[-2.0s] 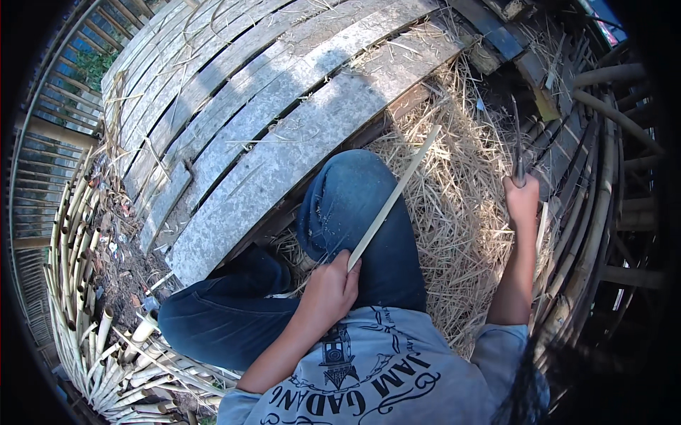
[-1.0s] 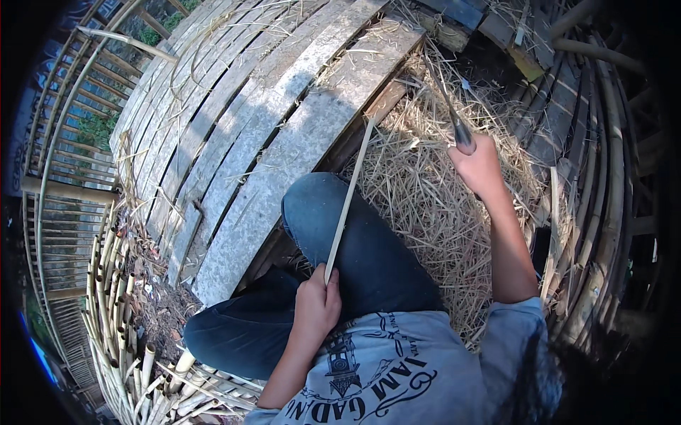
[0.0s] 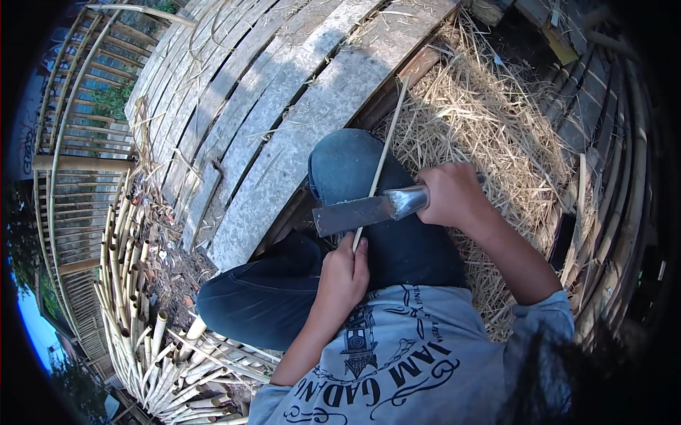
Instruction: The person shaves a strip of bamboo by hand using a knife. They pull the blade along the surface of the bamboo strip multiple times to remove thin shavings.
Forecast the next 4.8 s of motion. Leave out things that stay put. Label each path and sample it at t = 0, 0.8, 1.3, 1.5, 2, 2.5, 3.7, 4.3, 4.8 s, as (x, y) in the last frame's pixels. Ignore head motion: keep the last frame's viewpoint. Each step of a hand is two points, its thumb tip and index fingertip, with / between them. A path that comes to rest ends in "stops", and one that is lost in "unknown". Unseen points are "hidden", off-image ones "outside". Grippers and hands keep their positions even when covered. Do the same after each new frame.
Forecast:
bamboo strip: (382, 161) (380, 164) (387, 175) (384, 171) (378, 178) (375, 186) (374, 226) (382, 191) (377, 164)
knife with metal handle: (378, 208) (376, 187) (389, 209) (416, 144) (427, 118) (390, 163) (415, 146) (438, 92) (399, 144)
left hand: (361, 239)/(359, 244) (360, 248)/(356, 255) (366, 252)/(362, 256) (363, 247)/(359, 254) (361, 250)/(358, 256) (362, 266)/(351, 262) (374, 227)/(374, 225) (356, 260)/(363, 277) (355, 233)/(351, 244)
right hand: (422, 204)/(428, 192) (429, 176)/(439, 175) (437, 201)/(444, 196) (454, 155)/(460, 154) (451, 153)/(458, 150) (404, 212)/(398, 176) (399, 191)/(417, 196) (400, 142)/(410, 147) (439, 158)/(449, 159)

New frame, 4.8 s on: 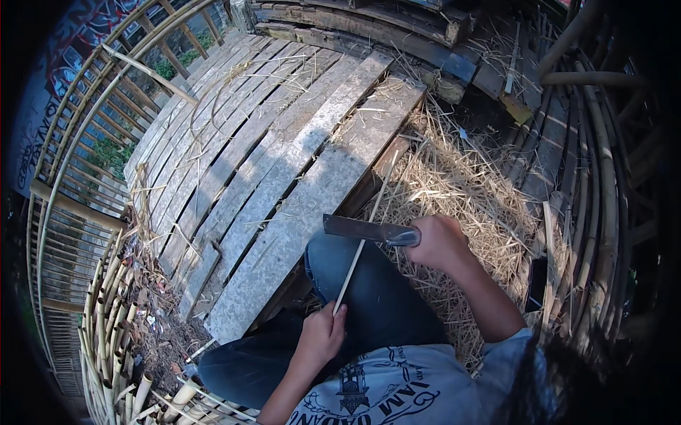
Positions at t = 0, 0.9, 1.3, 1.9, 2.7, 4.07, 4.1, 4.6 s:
bamboo strip: (360, 249) (364, 249) (363, 249) (362, 250) (359, 268) (366, 245) (366, 243) (366, 232)
knife with metal handle: (378, 232) (388, 202) (381, 226) (376, 221) (366, 247) (415, 212) (401, 217) (361, 258)
left hand: (344, 306)/(340, 315) (342, 326)/(342, 330) (347, 325)/(344, 332) (344, 325)/(343, 331) (346, 325)/(346, 332) (348, 321)/(347, 332) (349, 318)/(348, 329) (349, 310)/(347, 324)
right hand: (410, 240)/(420, 239) (419, 224)/(426, 225) (413, 230)/(418, 225) (412, 225)/(420, 224) (401, 224)/(412, 221) (413, 228)/(413, 251) (404, 237)/(411, 254) (376, 272)/(406, 256)

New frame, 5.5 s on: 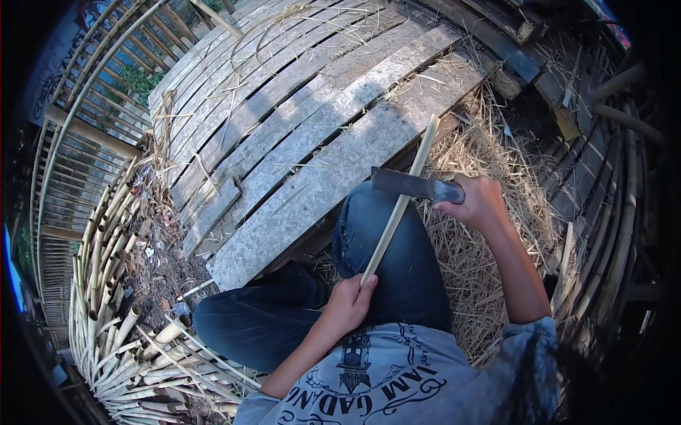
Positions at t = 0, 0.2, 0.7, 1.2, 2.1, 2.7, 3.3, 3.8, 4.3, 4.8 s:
bamboo strip: (401, 205) (406, 208) (403, 208) (404, 214) (410, 229) (409, 223) (412, 211) (410, 221) stops
knife with metal handle: (421, 187) (489, 143) (421, 189) (413, 194) (425, 219) (421, 216) (416, 232) (524, 156) (473, 160) (493, 142)
left hand: (372, 277)/(364, 295) (371, 281)/(364, 296) (373, 281)/(367, 292) (373, 287)/(367, 296) (380, 284)/(377, 288) (379, 283)/(376, 288) (379, 280)/(377, 282) (372, 291)/(368, 298) stops
right hand: (441, 202)/(468, 194) (489, 158)/(506, 174) (438, 199)/(465, 197) (424, 208)/(453, 208) (423, 242)/(456, 227) (419, 248)/(451, 236) (420, 253)/(455, 227) (520, 168)/(533, 193) (461, 188)/(484, 195) (490, 162)/(507, 177)

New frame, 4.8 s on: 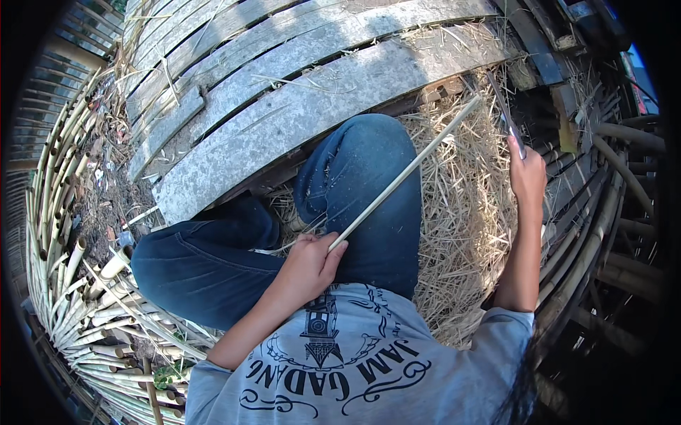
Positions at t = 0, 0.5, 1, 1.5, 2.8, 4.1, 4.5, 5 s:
bamboo strip: (405, 173) (401, 170) (399, 181) (391, 181) (389, 185) (377, 182) (373, 164) (395, 164)
knife with metal handle: (510, 122) (433, 156) (471, 162) (525, 151) (495, 136) (525, 165) (363, 192) (408, 200)
left hand: (348, 242)/(339, 251) (348, 243)/(339, 254) (343, 255)/(332, 266) (333, 256)/(321, 270) (321, 261)/(318, 255) (321, 257)/(319, 256) (319, 251)/(317, 253) (336, 248)/(329, 247)
right hand: (503, 140)/(510, 160) (438, 178)/(466, 169) (479, 195)/(484, 203) (519, 158)/(504, 179) (479, 161)/(490, 179) (516, 176)/(509, 199) (393, 218)/(419, 210) (413, 227)/(434, 230)

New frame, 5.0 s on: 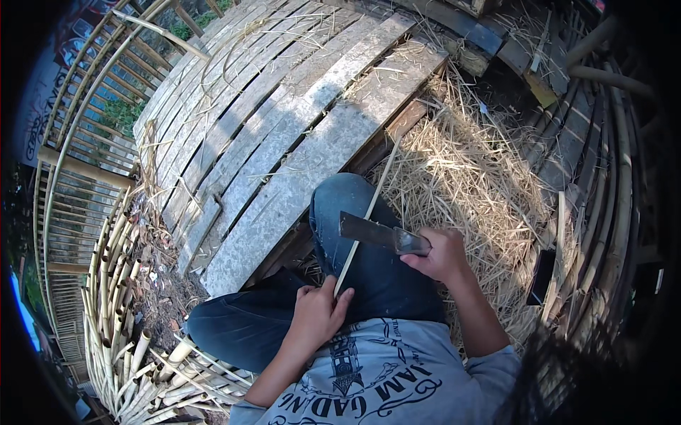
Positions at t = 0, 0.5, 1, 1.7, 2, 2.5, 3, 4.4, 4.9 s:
bamboo strip: (369, 210) (379, 207) (383, 211) (381, 218) (370, 225) (371, 224) (378, 224) (357, 273) (364, 277)
knife with metal handle: (388, 236) (371, 255) (381, 234) (483, 166) (389, 208) (425, 202) (499, 166) (395, 164) (410, 154)
left hand: (341, 293)/(337, 294) (354, 271)/(353, 265) (356, 275)/(349, 278) (355, 282)/(347, 283) (354, 277)/(346, 279) (348, 287)/(343, 290) (350, 282)/(346, 289) (307, 379)/(341, 327) (320, 381)/(360, 325)
right hand: (399, 257)/(426, 252) (388, 270)/(421, 254) (402, 238)/(436, 230) (479, 189)/(494, 200) (403, 213)/(435, 201) (439, 219)/(460, 226) (501, 171)/(484, 194) (377, 197)/(389, 183) (387, 189)/(398, 176)

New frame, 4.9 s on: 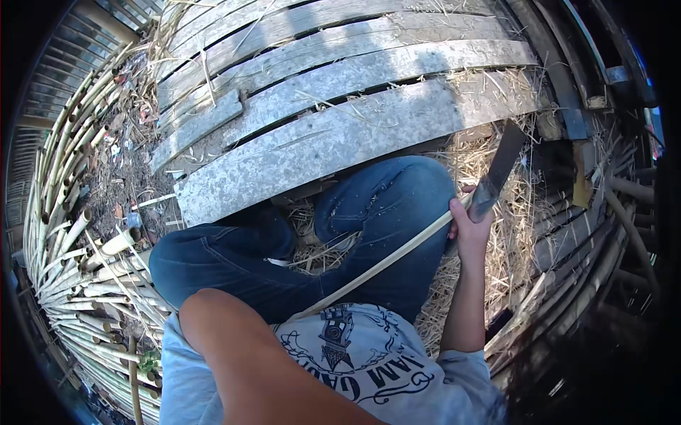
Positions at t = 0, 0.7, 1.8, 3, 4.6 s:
bamboo strip: (381, 266) (389, 261) (376, 263) (396, 256) (428, 194)
knife with metal handle: (492, 183) (499, 184) (487, 177) (497, 181) (420, 219)
left hand: outside/(473, 385) outside outside outside (383, 251)/(371, 251)
right hand: (453, 198)/(465, 189) (456, 198)/(466, 189) (453, 195)/(461, 189) (461, 196)/(466, 190) (423, 250)/(452, 244)

